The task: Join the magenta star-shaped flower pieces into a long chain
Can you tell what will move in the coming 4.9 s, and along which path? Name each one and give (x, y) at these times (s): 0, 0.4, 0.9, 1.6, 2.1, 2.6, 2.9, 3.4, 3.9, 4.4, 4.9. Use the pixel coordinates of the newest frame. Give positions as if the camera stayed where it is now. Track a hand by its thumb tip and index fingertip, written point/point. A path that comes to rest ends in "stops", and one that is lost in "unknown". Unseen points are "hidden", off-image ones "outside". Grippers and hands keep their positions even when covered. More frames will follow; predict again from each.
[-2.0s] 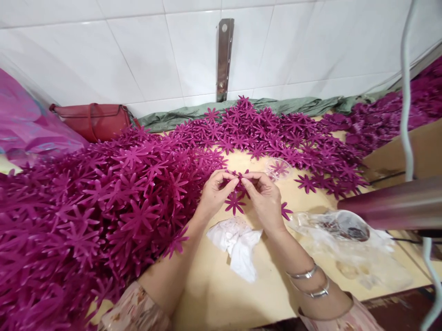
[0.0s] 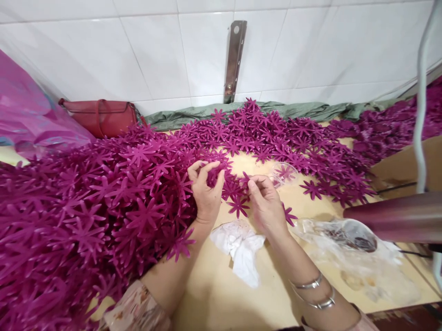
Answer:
stack of magenta flower pieces: (246, 181) (249, 180) (250, 180) (246, 184) (244, 184) (246, 184) (249, 185) (253, 182) (254, 184) (247, 182) (246, 182)
left hand: (222, 171)/(218, 165) (209, 169)/(211, 159) (208, 174)/(217, 158) (244, 184)/(244, 182) (239, 181)/(240, 181) (242, 184)/(240, 185) (246, 187)/(242, 188) (239, 177)/(235, 182) (219, 169)/(216, 173) (248, 186)/(247, 176) (243, 182)/(239, 184)
right hand: (251, 180)/(252, 182) (251, 181)/(253, 178) (251, 182)/(259, 173) (245, 186)/(251, 177) (247, 184)/(253, 176) (248, 184)/(252, 175) (252, 181)/(251, 180) (259, 182)/(255, 182) (260, 180)/(258, 178) (249, 184)/(254, 174) (247, 184)/(251, 178)

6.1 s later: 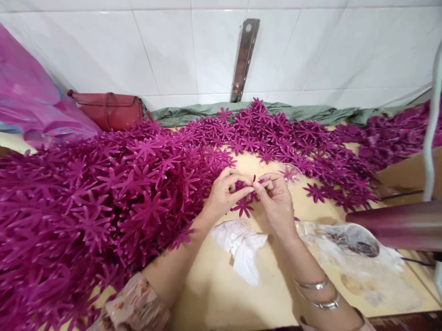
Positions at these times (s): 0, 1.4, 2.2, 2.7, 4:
left hand: (252, 188)/(248, 184) (244, 179)/(241, 180) (227, 169)/(224, 173) unknown
right hand: (254, 182)/(260, 181) (251, 183)/(253, 181) (261, 180)/(265, 186) (252, 185)/(250, 183) (247, 184)/(252, 176)

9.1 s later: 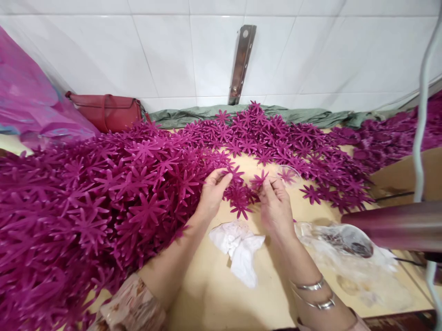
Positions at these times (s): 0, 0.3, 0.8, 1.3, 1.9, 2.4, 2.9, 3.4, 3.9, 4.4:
stack of magenta flower pieces: (233, 174) (224, 166) (226, 169) (235, 173) (246, 180) (238, 176) (230, 170) (231, 170) (232, 170) (249, 180)
magenta star-shaped flower piece: (261, 180) (251, 180) (257, 183) hidden hidden hidden hidden hidden hidden hidden
left hand: (233, 173)/(229, 171) (227, 170)/(216, 165) (224, 168)/(223, 168) (235, 175)/(233, 170) (244, 186)/(243, 176) (235, 177)/(234, 173) (226, 173)/(227, 174) (228, 172)/(229, 170) (231, 173)/(228, 170) (247, 186)/(241, 178)
right hand: (266, 179)/(261, 185) (254, 182)/(253, 180) (254, 181)/(253, 187) (257, 186)/(253, 177) (252, 185)/(251, 186) (256, 182)/(257, 185) (265, 177)/(260, 182) (254, 182)/(254, 186) (251, 187)/(250, 174) (254, 184)/(252, 184)

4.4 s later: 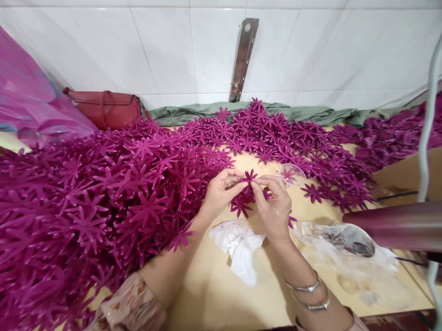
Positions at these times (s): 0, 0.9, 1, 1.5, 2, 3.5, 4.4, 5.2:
stack of magenta flower pieces: (249, 178) (239, 176) (236, 175) (230, 169) (248, 178) (244, 177) (248, 182) (238, 176)
left hand: (247, 184)/(241, 176) (237, 175)/(232, 174) (232, 172)/(227, 172) (230, 170)/(223, 169) (247, 182)/(241, 180) (246, 183)/(236, 176) (249, 184)/(243, 181) (236, 173)/(231, 176)
right hand: (255, 183)/(252, 183) (260, 181)/(257, 184) (263, 180)/(262, 184) (254, 186)/(245, 184) (253, 183)/(251, 185) (242, 186)/(249, 180) (247, 185)/(255, 191) (255, 182)/(263, 188)

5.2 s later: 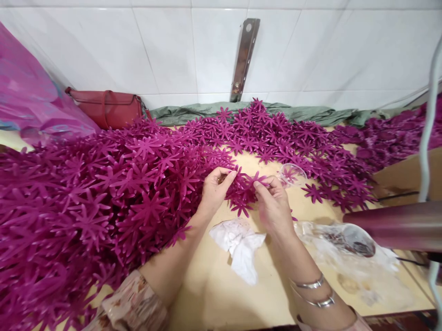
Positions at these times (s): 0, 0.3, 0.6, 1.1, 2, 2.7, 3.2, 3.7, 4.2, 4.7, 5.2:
stack of magenta flower pieces: (238, 176) (226, 168) (231, 168) (231, 170) (242, 178) (231, 170) (242, 176) (245, 178) (246, 181) (236, 174) (231, 171)
magenta star-shaped flower piece: (256, 181) (259, 182) (247, 188) hidden hidden hidden hidden hidden hidden hidden hidden
magenta star-shaped flower piece: hidden hidden hidden hidden (259, 178) (250, 187) hidden hidden hidden hidden hidden
left hand: (237, 172)/(232, 176) (225, 164)/(220, 171) (228, 166)/(224, 172) (231, 166)/(226, 171) (239, 175)/(236, 177) (229, 167)/(226, 171) (240, 175)/(236, 176) (246, 181)/(245, 181) (245, 178)/(242, 182) (238, 171)/(233, 175) (228, 167)/(225, 172)
right hand: (256, 182)/(263, 188) (256, 181)/(263, 180) (247, 186)/(244, 189) (240, 190)/(238, 184) (257, 181)/(258, 183) (250, 183)/(250, 192) (251, 184)/(250, 181) (250, 185)/(247, 184) (246, 185)/(250, 186) (262, 179)/(266, 183) (258, 179)/(260, 177)

